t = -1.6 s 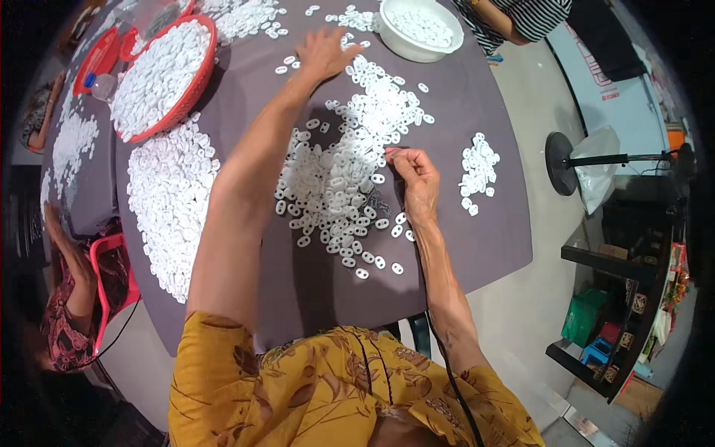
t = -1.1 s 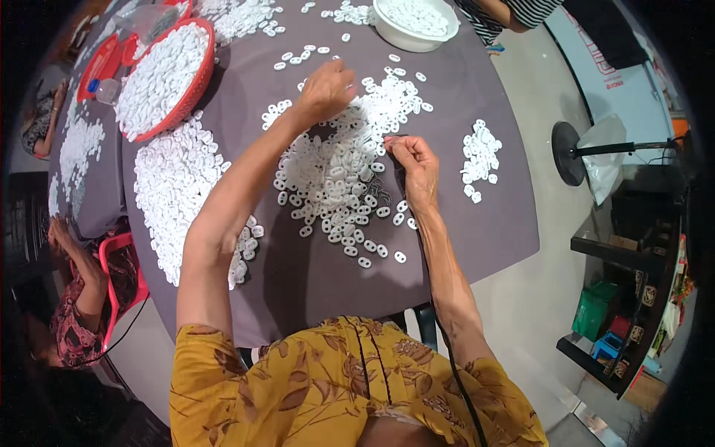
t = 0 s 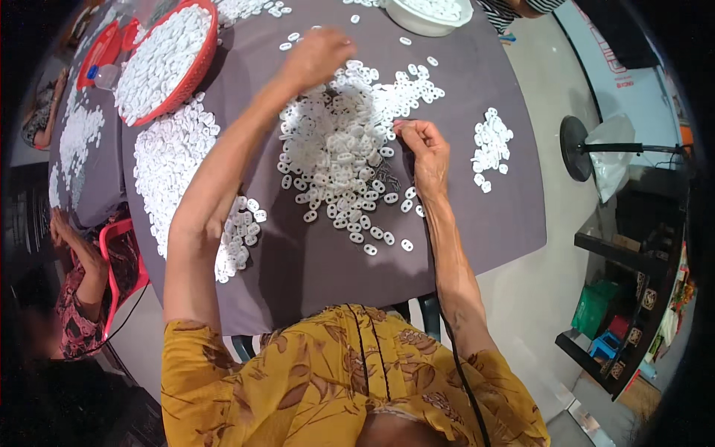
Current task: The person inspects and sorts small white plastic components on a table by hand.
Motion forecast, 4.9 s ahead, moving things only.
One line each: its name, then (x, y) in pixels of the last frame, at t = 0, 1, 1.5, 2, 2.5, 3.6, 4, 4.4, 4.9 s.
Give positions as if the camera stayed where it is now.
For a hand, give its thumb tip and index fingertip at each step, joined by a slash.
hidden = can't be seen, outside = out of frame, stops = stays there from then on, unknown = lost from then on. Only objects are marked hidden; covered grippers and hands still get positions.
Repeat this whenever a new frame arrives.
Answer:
heap of white two-hole plastic pieces: (346, 136) (339, 146) (334, 151) (348, 132) (343, 138) (338, 142) (330, 152) (334, 154) (328, 154)
left hand: (353, 58)/(347, 47) (355, 123)/(344, 113) (336, 179)/(314, 156) (347, 105)/(334, 88) (360, 164)/(345, 161) (363, 184)/(349, 167) (370, 211)/(358, 191) (382, 223)/(374, 202) (373, 215)/(370, 196)

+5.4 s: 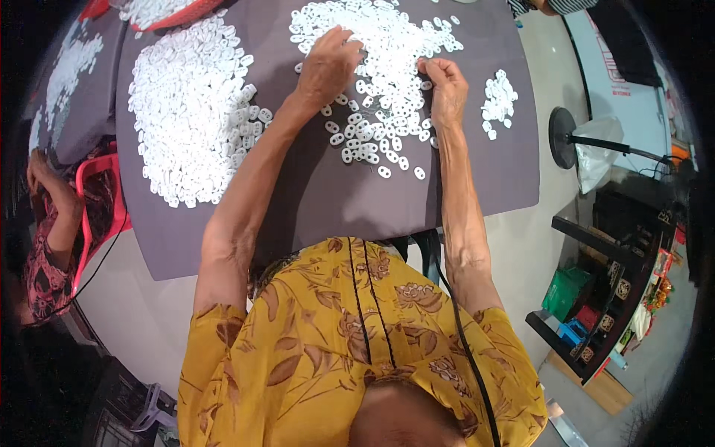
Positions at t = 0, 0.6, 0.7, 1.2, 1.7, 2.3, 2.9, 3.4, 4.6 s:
left hand: (356, 58)/(361, 47) (371, 92)/(373, 81) (374, 108)/(375, 97) (361, 81)/(358, 76) (366, 65)/(364, 59) (416, 78)/(415, 74) (423, 88)/(421, 81) stops
right hand: (430, 63)/(426, 63) (430, 62)/(426, 62) (429, 63)/(426, 63) (429, 64)/(425, 65) (427, 66)/(422, 66) (436, 80)/(433, 76) (441, 91)/(438, 87) (443, 87)/(441, 84) (437, 87)/(435, 83)

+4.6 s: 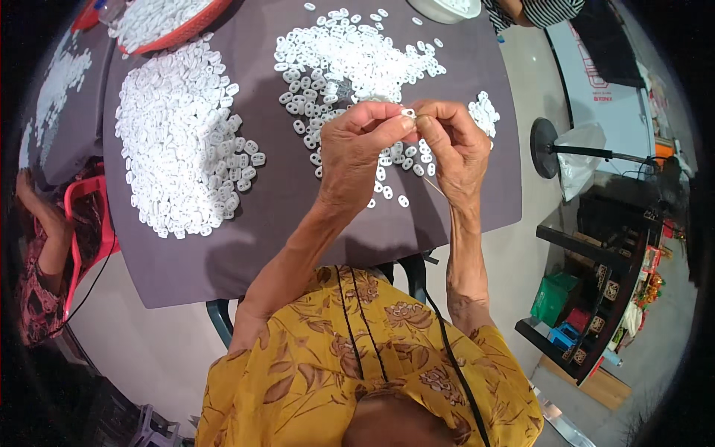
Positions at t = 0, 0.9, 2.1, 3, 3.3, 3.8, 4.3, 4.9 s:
white oval plastic piece: (408, 114) (402, 110) (405, 113) (439, 126) (438, 125) hidden hidden hidden
small metal wire clip: hidden hidden (402, 116) (373, 104) (363, 98) (347, 93) (367, 102) (394, 115)
left hand: (405, 119)/(407, 114) (401, 114)/(402, 109) (397, 116)/(400, 112) (369, 105)/(372, 103) (354, 98)/(359, 98) (339, 93)/(344, 92) (366, 114)/(366, 112) (393, 117)/(397, 115)
right hand: (420, 121)/(418, 117) (423, 116)/(418, 104) (411, 125)/(409, 122) (444, 142)/(444, 137) (423, 142)/(420, 135) (395, 115)/(387, 106) (394, 128)/(393, 122) (418, 130)/(415, 120)

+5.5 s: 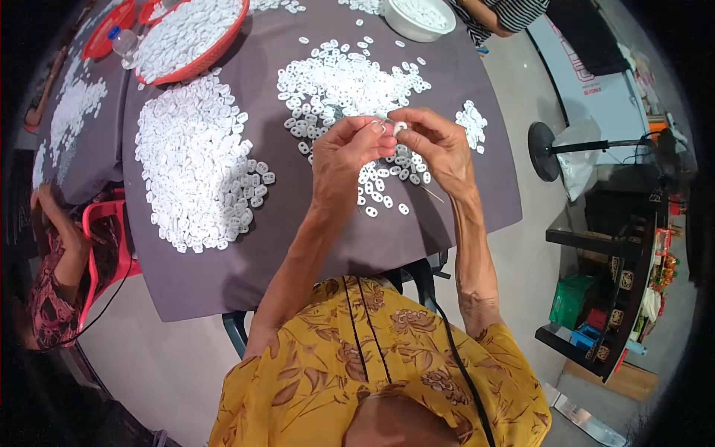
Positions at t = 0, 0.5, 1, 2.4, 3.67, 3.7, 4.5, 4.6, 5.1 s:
white oval plastic piece: (400, 129) (395, 123) (400, 126) (408, 122) (403, 130) (403, 130) (397, 134) (397, 136) (397, 145)
small metal wire clip: (381, 126) (377, 127) (387, 130) (398, 131) (395, 135) (395, 135) hidden hidden hidden
left hand: (378, 125)/(385, 124) (374, 124)/(381, 124) (383, 128)/(388, 129) (393, 133)/(400, 133) (394, 135)/(400, 133) (393, 135)/(399, 133) (387, 131)/(395, 137) (387, 130)/(396, 138) (392, 134)/(397, 145)
right hand: (399, 133)/(395, 123) (396, 133)/(392, 117) (407, 136)/(400, 116) (413, 127)/(405, 113) (409, 137)/(402, 121) (409, 137)/(402, 122) (393, 145)/(399, 122) (393, 146)/(398, 125) (395, 152)/(397, 133)

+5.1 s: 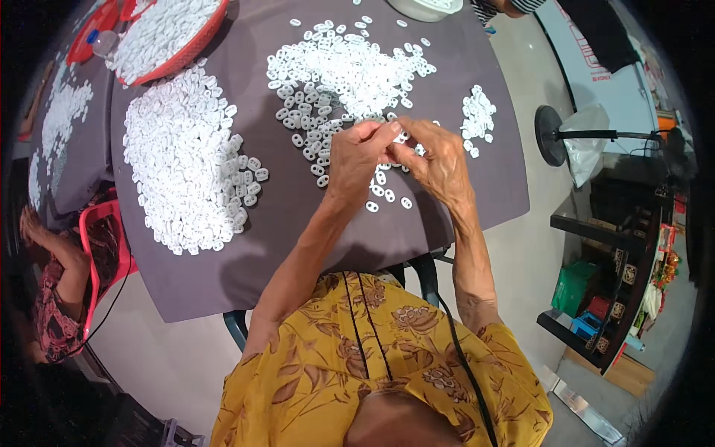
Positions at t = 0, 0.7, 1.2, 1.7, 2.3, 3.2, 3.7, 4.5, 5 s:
white oval plastic piece: (400, 136) (399, 136) (401, 137) (402, 139) (402, 142) (401, 138) (402, 133) (353, 127) (361, 130)
left hand: (394, 125)/(400, 136) (391, 128)/(394, 132) (394, 128)/(398, 137) (395, 129)/(400, 137) (395, 131)/(400, 137) (395, 133)/(402, 139) (400, 137)/(399, 133) (347, 131)/(350, 125) (359, 139)/(361, 129)
right hand: (397, 145)/(400, 124) (394, 145)/(402, 126) (396, 147)/(403, 134) (395, 149)/(404, 136) (396, 149)/(404, 137) (411, 136)/(407, 134) (417, 135)/(411, 142) (434, 126)/(428, 129) (409, 153)/(406, 146)

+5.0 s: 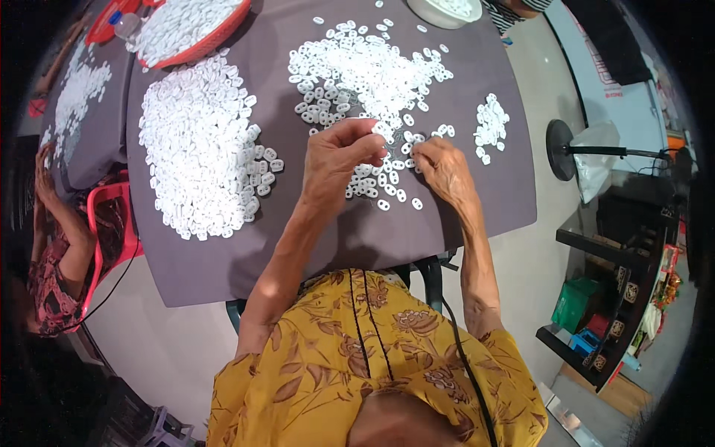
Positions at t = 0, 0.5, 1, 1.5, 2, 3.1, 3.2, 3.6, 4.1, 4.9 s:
white oval plastic piece: (379, 129) (387, 134) (289, 150) (221, 176) (231, 242) stops
left hand: (376, 137)/(378, 128) (383, 142)/(385, 132) (294, 150)/(295, 150) (227, 178)/(223, 172) (346, 125)/(344, 116) (355, 116)/(356, 111) (359, 116)/(359, 109) (367, 117)/(363, 111) (371, 103)/(370, 106) (390, 128)/(391, 128)
right hand: (423, 156)/(420, 149) (415, 129)/(410, 121) (405, 123)/(401, 114) (401, 116)/(389, 109) (410, 113)/(401, 105) (406, 129)/(403, 128) (406, 129)/(404, 128) (403, 131)/(405, 127) (404, 136)/(404, 136) (408, 136)/(407, 138)

